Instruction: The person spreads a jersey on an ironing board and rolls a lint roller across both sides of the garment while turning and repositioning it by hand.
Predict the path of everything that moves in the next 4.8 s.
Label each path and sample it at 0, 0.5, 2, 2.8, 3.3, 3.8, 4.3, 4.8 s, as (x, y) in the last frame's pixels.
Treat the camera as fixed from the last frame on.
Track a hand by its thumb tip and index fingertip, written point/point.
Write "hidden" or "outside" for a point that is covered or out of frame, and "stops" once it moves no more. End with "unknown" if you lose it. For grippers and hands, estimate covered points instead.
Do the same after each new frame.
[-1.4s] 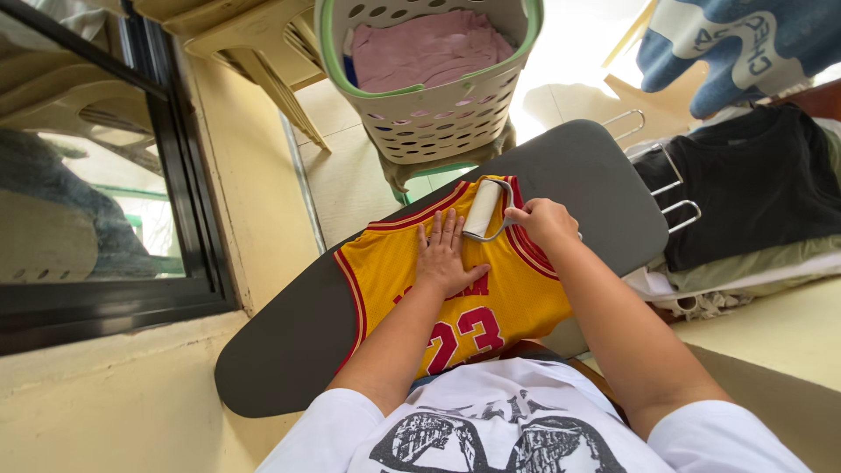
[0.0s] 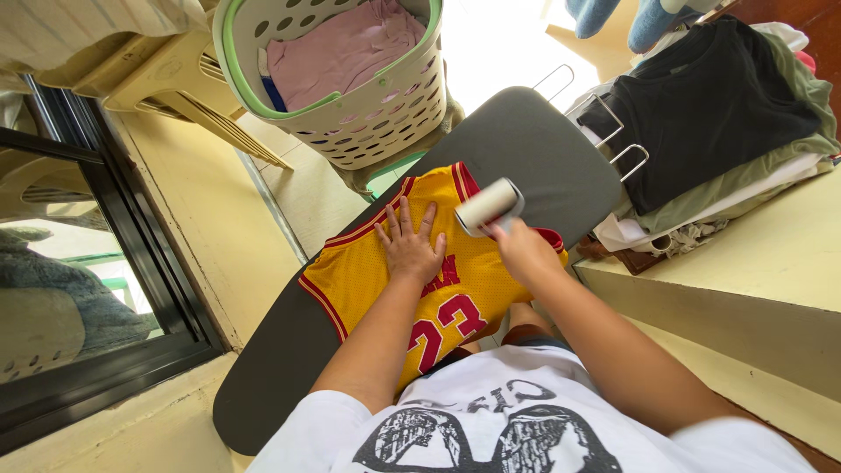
lint roller with gray handle: (491, 210) (474, 182) (527, 224) (382, 337) (381, 344) (397, 249) (458, 215) (579, 242)
left hand: (441, 236)/(432, 203) (442, 235)/(429, 201) (390, 336)/(342, 322) (361, 362)/(359, 358) (371, 367)/(357, 361) (390, 335)/(364, 328) (407, 295)/(375, 271) (429, 282)/(387, 254)
right hand: (497, 227)/(511, 234) (481, 200)/(498, 205) (528, 215)/(542, 205) (402, 308)/(415, 292) (394, 313)/(401, 294) (418, 231)/(440, 223) (472, 199)/(496, 194) (596, 232)/(615, 240)

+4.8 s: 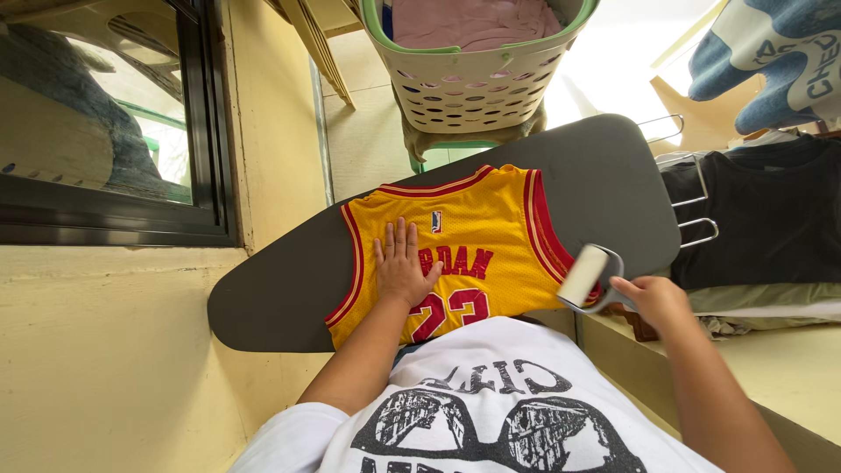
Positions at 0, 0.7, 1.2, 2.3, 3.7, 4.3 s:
yellow and red basketball jersey: (442, 260) (458, 269) (451, 244) (404, 144) (443, 244) (447, 252)
lint roller with gray handle: (593, 281) (646, 203) stops
left hand: (439, 263)/(410, 222) (377, 331)/(332, 313) (347, 277)/(345, 274) (249, 244)/(234, 232) (352, 318)/(329, 320) (387, 299)/(392, 282)
right hand: (610, 278)/(622, 293) (581, 295)/(609, 279) (576, 210)/(576, 209) (645, 129)/(644, 121) (580, 273)/(594, 279) (481, 284)/(484, 290)

